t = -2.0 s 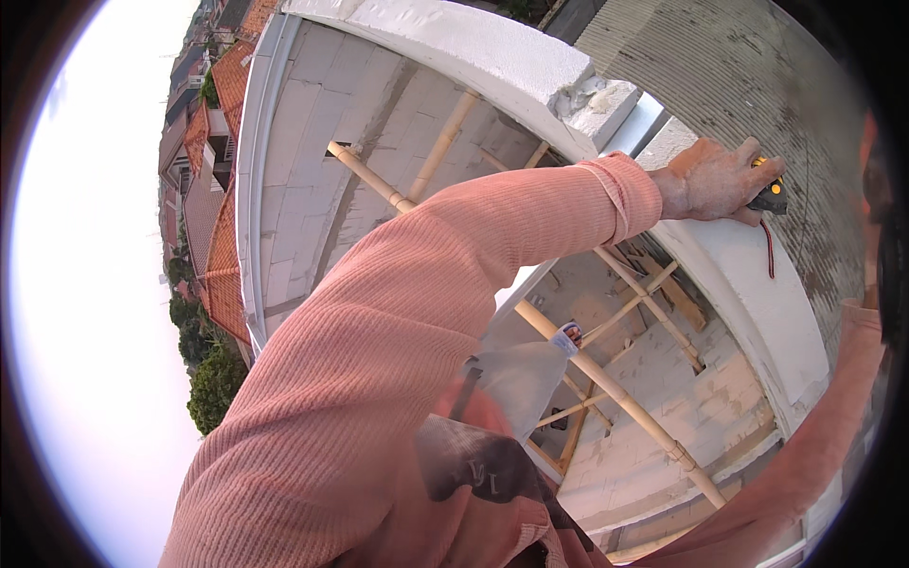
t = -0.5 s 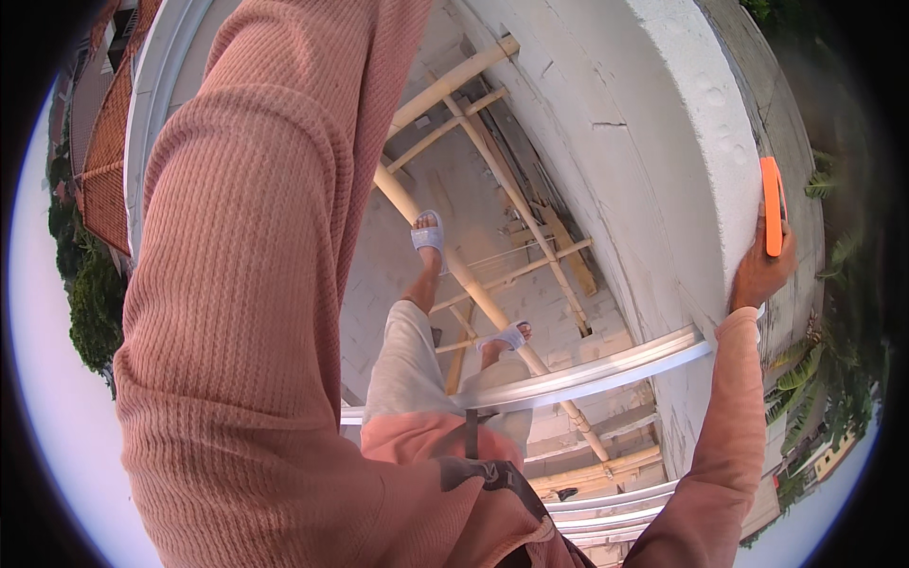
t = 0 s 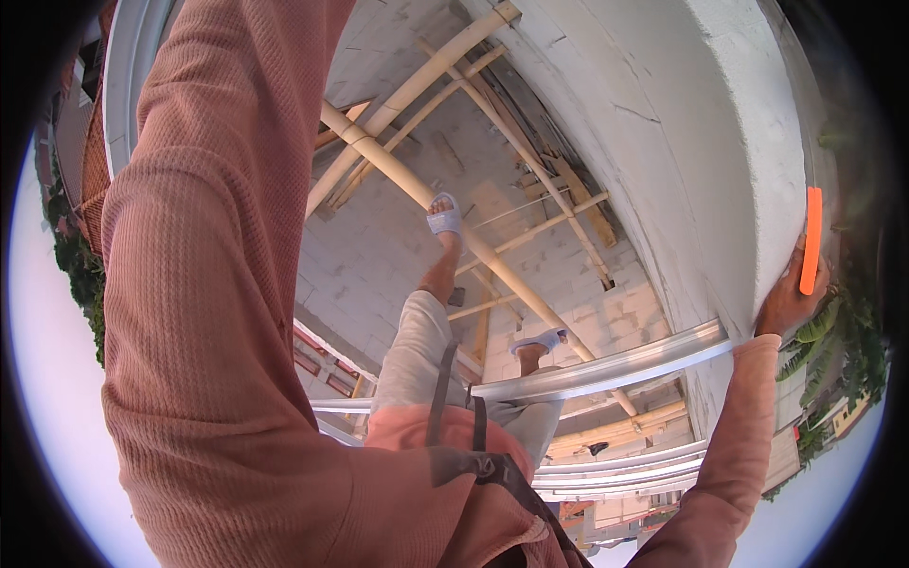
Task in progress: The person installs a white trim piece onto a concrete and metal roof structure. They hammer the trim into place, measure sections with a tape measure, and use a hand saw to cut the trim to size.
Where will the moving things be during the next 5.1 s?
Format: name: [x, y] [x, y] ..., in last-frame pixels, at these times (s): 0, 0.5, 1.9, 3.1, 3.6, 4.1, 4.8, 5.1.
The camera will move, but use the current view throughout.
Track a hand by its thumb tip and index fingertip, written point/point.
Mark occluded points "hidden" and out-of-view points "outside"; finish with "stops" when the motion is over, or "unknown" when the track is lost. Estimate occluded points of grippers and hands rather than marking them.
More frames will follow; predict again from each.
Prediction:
hand saw with orange and yellow handle: [812, 234] [805, 236] [820, 235] [771, 31] [776, 29] [779, 37] hidden hidden
right hand: [802, 242]/[806, 250] [794, 248]/[804, 253] [810, 243]/[813, 258] [759, 26]/[781, 50] [768, 35]/[785, 53] [774, 49]/[792, 67] unknown

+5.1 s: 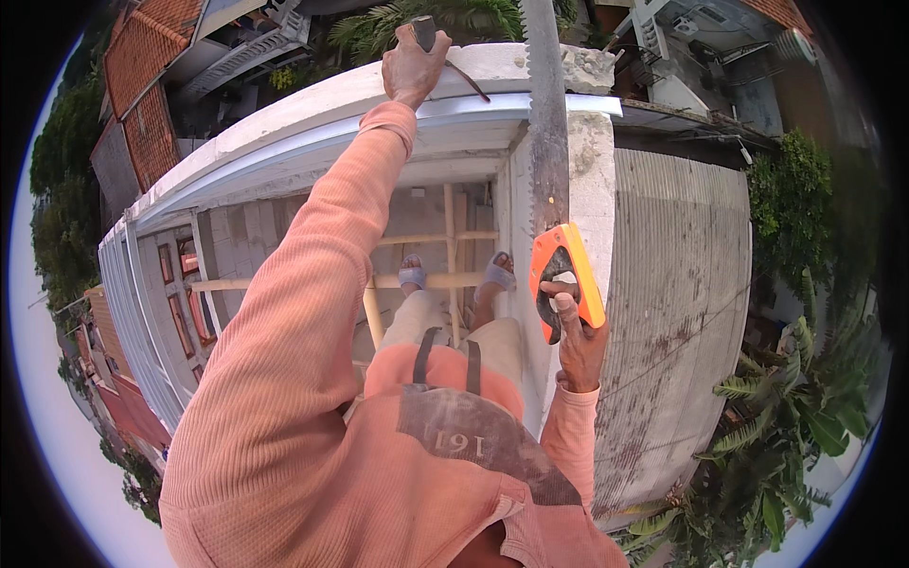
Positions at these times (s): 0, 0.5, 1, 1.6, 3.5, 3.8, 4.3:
black and yellow tape measure: [423, 31] [424, 32] [423, 30] [424, 32] [495, 39] stops
hand saw with orange and yellow handle: [552, 220] [547, 219] [558, 218] [545, 181] [538, 263] stops
left hand: [444, 36]/[408, 35] [445, 35]/[411, 36] [443, 37]/[408, 37] [448, 37]/[410, 35] [508, 54]/[481, 28] stops
right hand: [562, 296]/[556, 304] [534, 279]/[545, 286] [547, 278]/[555, 294] [536, 238]/[541, 253] [525, 315]/[527, 326] [524, 310]/[526, 319] [519, 310]/[521, 317]

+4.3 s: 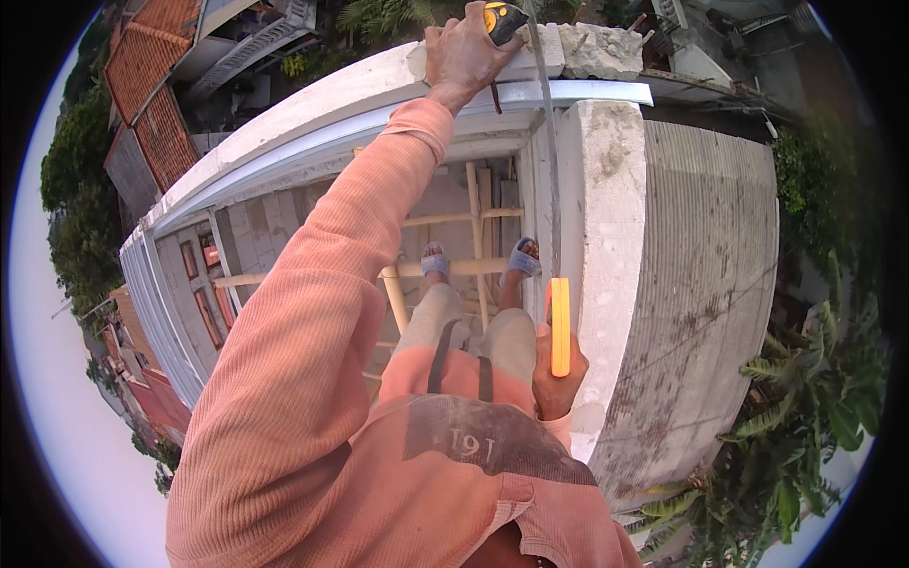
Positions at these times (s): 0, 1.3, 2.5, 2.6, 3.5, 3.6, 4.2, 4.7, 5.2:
hand saw with orange and yellow handle: [558, 277] [557, 182] [554, 229] [557, 276] [554, 207] [557, 272] [562, 286] stops
right hand: [541, 324]/[543, 330] [545, 247]/[553, 269] [540, 281]/[543, 292] [541, 325]/[542, 330] [541, 263]/[544, 272] [542, 312]/[544, 318] [545, 325]/[546, 330] [546, 326]/[548, 326] [547, 318]/[549, 322]

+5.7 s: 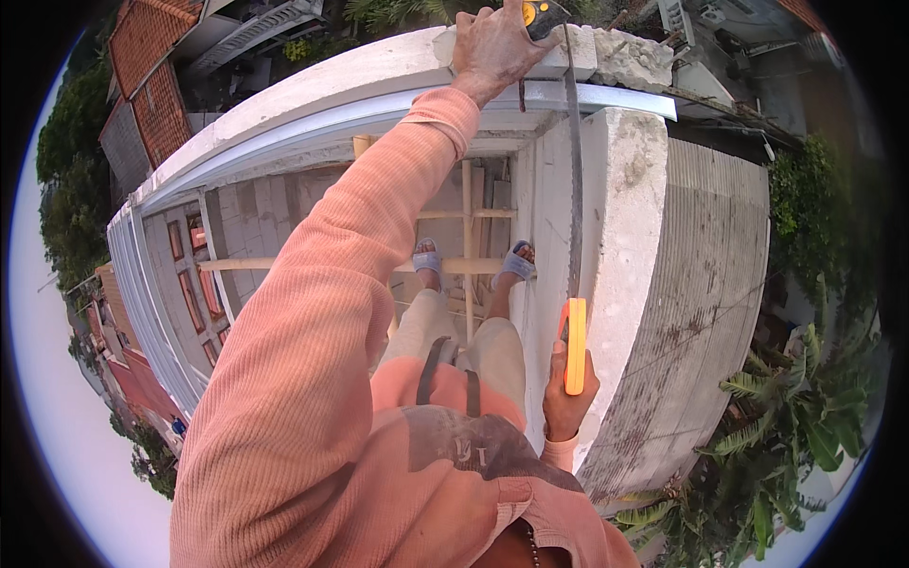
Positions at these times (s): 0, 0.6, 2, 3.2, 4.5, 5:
hand saw with orange and yellow handle: [575, 295] [581, 250] [601, 234] [598, 187] [589, 247] [585, 248]
right hand: [558, 339]/[559, 338] [566, 302]/[567, 304] [584, 293]/[584, 313] [580, 256]/[579, 269] [570, 301]/[570, 306] [569, 300]/[569, 300]

